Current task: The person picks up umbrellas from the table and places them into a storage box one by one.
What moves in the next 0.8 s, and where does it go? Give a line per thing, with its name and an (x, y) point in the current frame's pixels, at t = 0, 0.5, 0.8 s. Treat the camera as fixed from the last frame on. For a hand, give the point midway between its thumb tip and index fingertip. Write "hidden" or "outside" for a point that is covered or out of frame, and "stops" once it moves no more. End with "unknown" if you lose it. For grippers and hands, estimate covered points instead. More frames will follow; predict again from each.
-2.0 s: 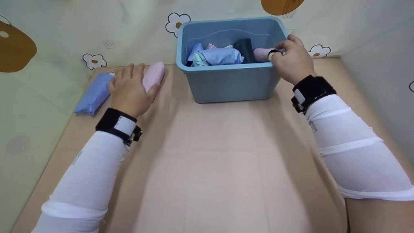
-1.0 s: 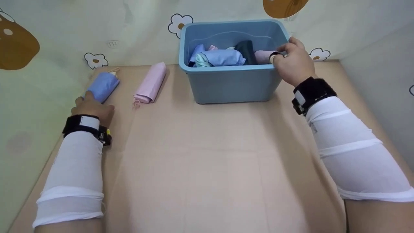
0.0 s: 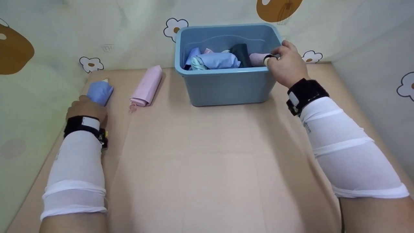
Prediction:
periwinkle blue folded umbrella: (96, 98) (101, 64) (138, 44)
left hand: (90, 108) (95, 71) (125, 52)

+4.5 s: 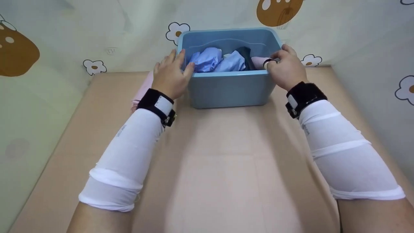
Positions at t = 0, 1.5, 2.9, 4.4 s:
pink folded umbrella: (144, 89) (150, 88) (153, 93) (163, 57)
left hand: (187, 57) (147, 102) (146, 108) (154, 77)

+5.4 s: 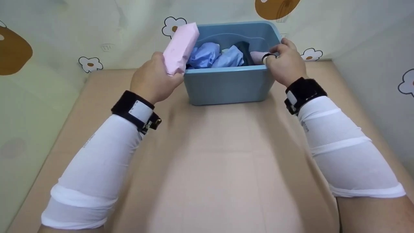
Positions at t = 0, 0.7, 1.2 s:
pink folded umbrella: (180, 49) (189, 52) (197, 45)
left hand: (170, 68) (177, 70) (185, 63)

